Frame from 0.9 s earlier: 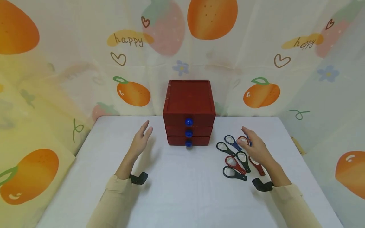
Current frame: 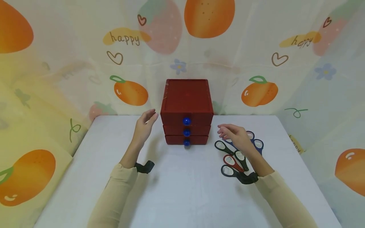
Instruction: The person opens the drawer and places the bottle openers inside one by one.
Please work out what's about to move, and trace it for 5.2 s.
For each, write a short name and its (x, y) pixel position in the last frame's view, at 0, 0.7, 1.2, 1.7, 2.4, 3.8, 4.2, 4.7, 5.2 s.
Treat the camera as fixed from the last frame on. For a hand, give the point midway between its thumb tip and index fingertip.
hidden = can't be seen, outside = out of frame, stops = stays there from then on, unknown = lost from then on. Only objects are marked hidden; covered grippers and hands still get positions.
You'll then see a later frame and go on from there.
red top drawer with blue knob: (187, 119) (187, 119) (187, 119) (187, 119) (187, 130) (187, 138) stops
left hand: (153, 112) (158, 106) (160, 107) (160, 107) stops
right hand: (216, 127) (196, 126) (184, 124) (183, 124) (184, 140) (184, 160) (183, 162) (184, 163) (189, 168)

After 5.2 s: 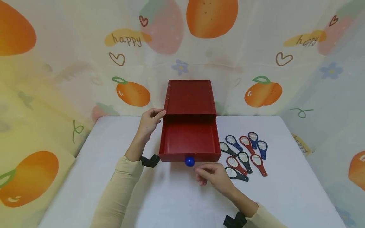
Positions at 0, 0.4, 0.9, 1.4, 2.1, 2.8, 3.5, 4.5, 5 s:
blue bottle opener: (262, 149) (262, 149) (262, 149) (262, 149) (262, 148) (264, 148) (265, 142) (253, 120) (245, 114)
right hand: (192, 170) (216, 163) (240, 143) (254, 146) (260, 154) (265, 154) (265, 151) (254, 129) (248, 122)

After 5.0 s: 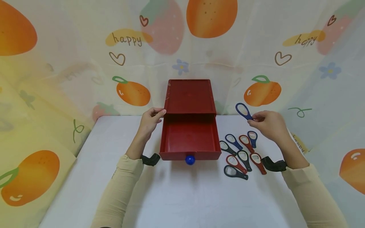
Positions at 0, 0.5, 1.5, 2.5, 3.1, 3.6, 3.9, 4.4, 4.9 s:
blue bottle opener: (245, 113) (234, 108) (196, 123) (180, 142) (180, 145) stops
right hand: (247, 121) (238, 116) (201, 130) (183, 145) (185, 142) (210, 124) (227, 121) (237, 128) (246, 135)

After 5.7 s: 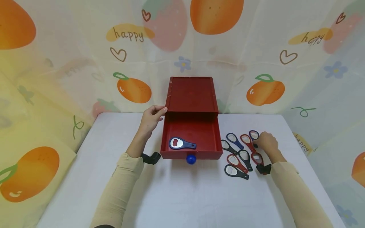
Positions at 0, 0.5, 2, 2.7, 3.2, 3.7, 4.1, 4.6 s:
blue bottle opener: (255, 137) (256, 138) (250, 121) (246, 113) (236, 106) (217, 103) (203, 108) (190, 118)
right hand: (253, 143) (256, 145) (249, 129) (246, 122) (238, 116) (221, 112) (208, 117) (195, 125)

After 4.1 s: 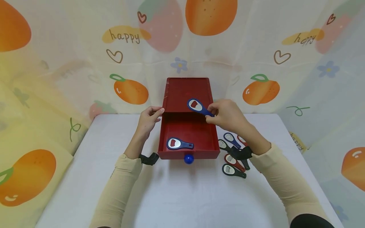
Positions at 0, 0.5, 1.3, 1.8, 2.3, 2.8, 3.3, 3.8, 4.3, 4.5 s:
blue bottle opener: (199, 108) (187, 118) (182, 131) stops
right hand: (204, 117) (191, 125) (185, 138) (193, 129) (219, 123) (225, 132) (225, 145) (226, 151) stops

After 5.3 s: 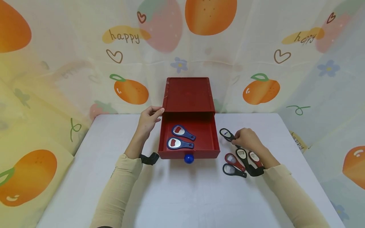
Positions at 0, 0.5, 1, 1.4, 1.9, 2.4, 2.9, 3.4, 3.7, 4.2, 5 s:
black bottle opener: (228, 135) (229, 124) (230, 116) (227, 114) (221, 112) (204, 115) (193, 121) (194, 126) stops
right hand: (230, 141) (232, 132) (234, 126) (231, 123) (225, 121) (209, 124) (199, 130) (195, 133) (194, 132) (189, 131) (190, 168)

